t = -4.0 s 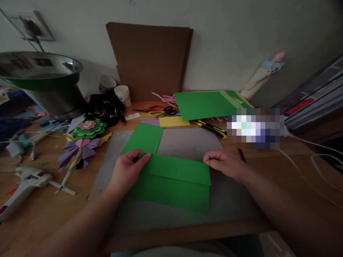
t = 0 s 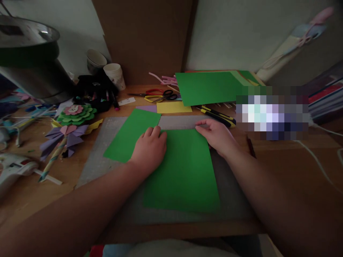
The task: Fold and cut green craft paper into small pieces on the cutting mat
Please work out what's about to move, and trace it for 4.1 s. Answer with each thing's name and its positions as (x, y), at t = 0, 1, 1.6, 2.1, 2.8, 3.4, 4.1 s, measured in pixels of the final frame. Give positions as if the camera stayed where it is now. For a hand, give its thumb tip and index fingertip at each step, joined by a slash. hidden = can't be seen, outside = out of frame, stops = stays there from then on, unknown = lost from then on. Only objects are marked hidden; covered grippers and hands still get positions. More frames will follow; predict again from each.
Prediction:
green paper sheet: (182, 170) (185, 175) (186, 175) (182, 170) (183, 170) (186, 172) (212, 174)
left hand: (164, 142)/(164, 136) (162, 143)/(167, 130) (161, 148)/(165, 137) (164, 159)/(165, 142) (159, 170)/(164, 152) (162, 180)/(165, 161) (153, 180)/(154, 156)
right hand: (195, 128)/(194, 126) (197, 134)/(194, 132) (200, 139)/(197, 133) (204, 145)/(201, 130) (206, 157)/(203, 146) (209, 173)/(208, 162) (241, 184)/(238, 180)

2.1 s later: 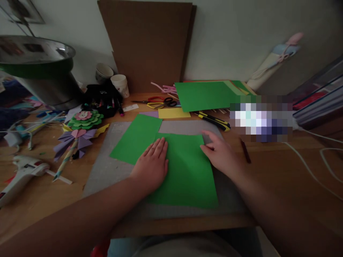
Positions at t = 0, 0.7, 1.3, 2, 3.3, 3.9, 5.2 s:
green paper sheet: (183, 170) (184, 170) (187, 171) (210, 173) (194, 167) (195, 166) (201, 173)
narrow green paper strip: hidden hidden hidden (162, 166) (123, 131) (154, 105) (154, 105)
left hand: (166, 160)/(167, 144) (162, 170)/(167, 153) (165, 178)/(168, 162) (158, 177)/(158, 156) (127, 153)/(123, 130) (167, 127)/(158, 109) (183, 183)/(182, 152)
right hand: (203, 146)/(200, 133) (205, 157)/(201, 148) (208, 172)/(207, 162) (236, 180)/(234, 177) (215, 178)/(209, 167) (221, 177)/(211, 168) (228, 192)/(221, 180)

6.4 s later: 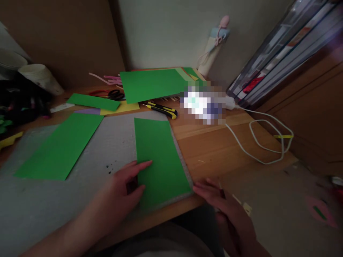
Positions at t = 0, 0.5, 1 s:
right hand: (213, 211)/(197, 194) (210, 205)/(197, 195) (208, 199)/(198, 187)

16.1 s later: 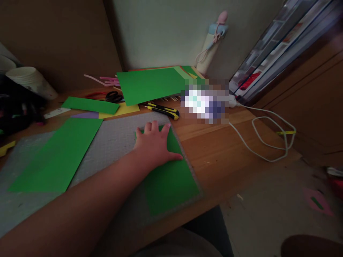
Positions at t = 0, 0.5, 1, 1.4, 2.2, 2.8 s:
dark red pen: hidden hidden (242, 209) (224, 196) (224, 192) (223, 188)

